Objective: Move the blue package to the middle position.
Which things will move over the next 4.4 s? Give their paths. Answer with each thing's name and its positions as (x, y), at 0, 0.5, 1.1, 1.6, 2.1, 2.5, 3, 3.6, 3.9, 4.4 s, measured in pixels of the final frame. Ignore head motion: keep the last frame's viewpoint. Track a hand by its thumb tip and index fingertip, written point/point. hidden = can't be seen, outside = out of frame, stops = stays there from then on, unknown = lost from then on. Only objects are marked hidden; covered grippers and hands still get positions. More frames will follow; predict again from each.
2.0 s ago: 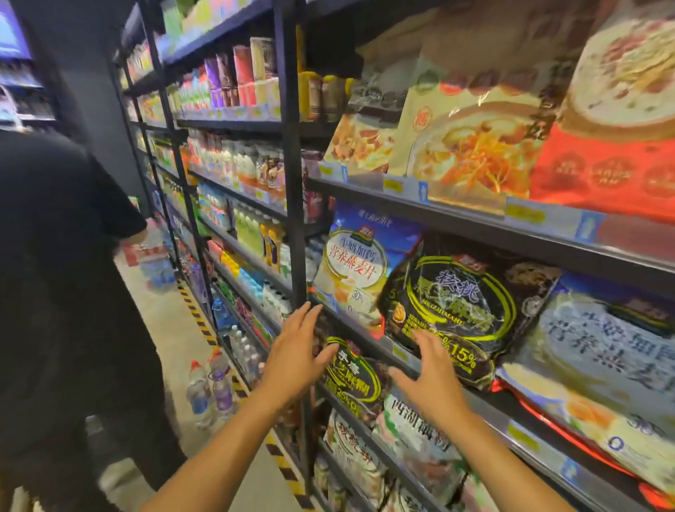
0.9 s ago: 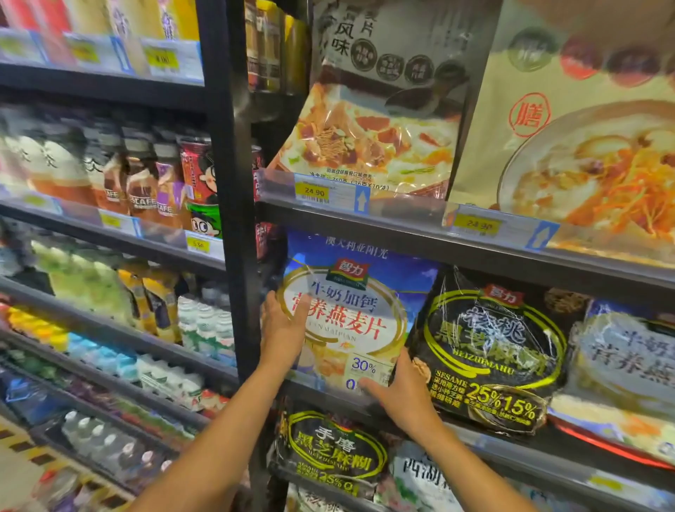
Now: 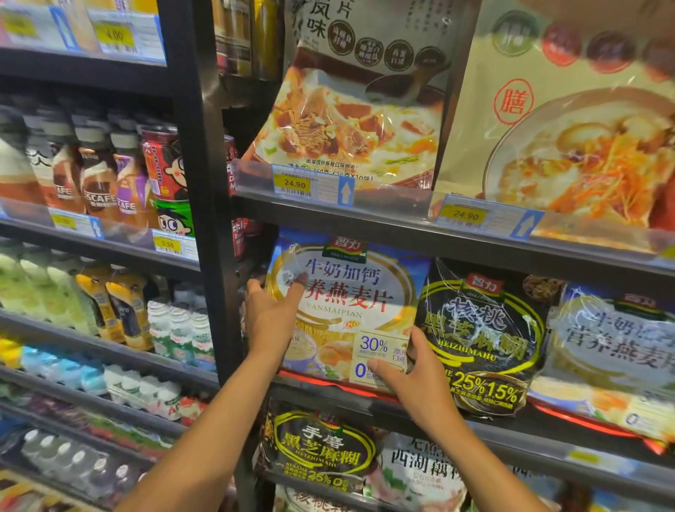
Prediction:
blue oatmeal bag: (344, 308) (362, 334) (444, 417) outside outside outside (656, 373) (667, 379) (665, 392) (674, 393)
left hand: (305, 270)/(270, 279) (326, 301)/(290, 304) (377, 390)/(336, 384) outside outside (632, 449)/(595, 394) (592, 357)/(552, 362) (600, 370)/(564, 370) (596, 393)/(565, 379) (609, 403)/(569, 377)
right hand: (372, 367)/(387, 334) (403, 383)/(414, 356) (495, 485)/(515, 451) outside outside outside outside outside outside outside

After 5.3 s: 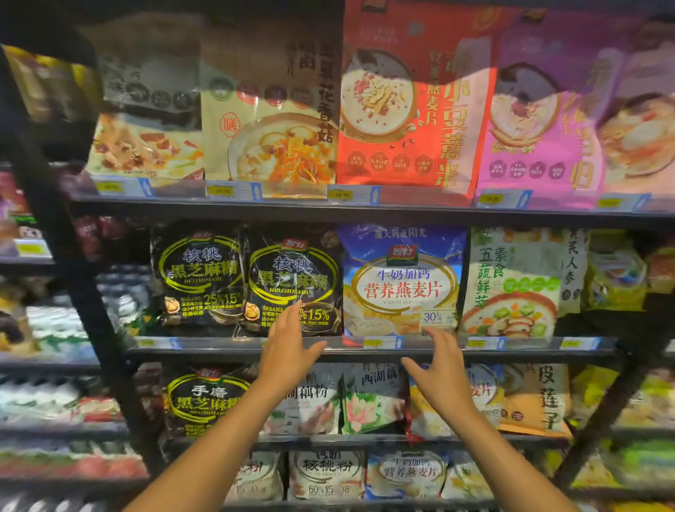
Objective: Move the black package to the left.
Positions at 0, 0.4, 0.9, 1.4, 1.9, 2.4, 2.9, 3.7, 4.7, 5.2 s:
black walnut sesame paste bag: (292, 280) (292, 280) (285, 279) (282, 279) (270, 279) (254, 320) (236, 351) (193, 291) (192, 277) (190, 280)
left hand: (324, 339)/(296, 298) (284, 319)/(249, 288) (268, 314)/(241, 313) (263, 313)/(238, 307) (244, 304)/(235, 294) (222, 347)/(216, 342) (195, 405)/(188, 388) (156, 329)/(142, 309) (163, 305)/(149, 289) (171, 311)/(145, 293)
right hand: (403, 358)/(422, 328) (342, 350)/(360, 318) (315, 303)/(339, 286) (315, 297)/(332, 282) (314, 279)/(336, 269) (306, 308)/(307, 307) (273, 359)/(286, 337) (217, 302)/(247, 278) (212, 289)/(242, 300) (216, 300)/(241, 298)

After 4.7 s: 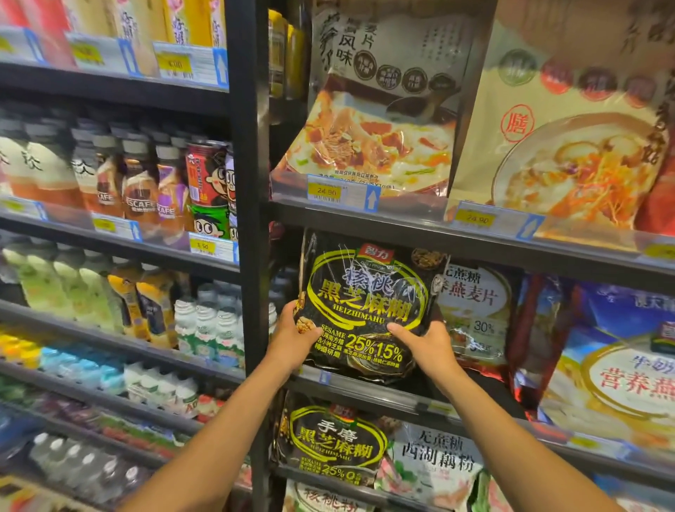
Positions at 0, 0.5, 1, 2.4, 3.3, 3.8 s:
left hand: (320, 329)/(301, 303) (329, 339)/(293, 305) (331, 332)/(289, 296) (337, 351)/(285, 299) (338, 346)/(282, 299) (351, 365)/(304, 310)
right hand: (387, 325)/(405, 338) (385, 339)/(414, 341) (380, 335)/(403, 336) (367, 368)/(402, 344) (370, 366)/(400, 338) (429, 377)/(442, 357)

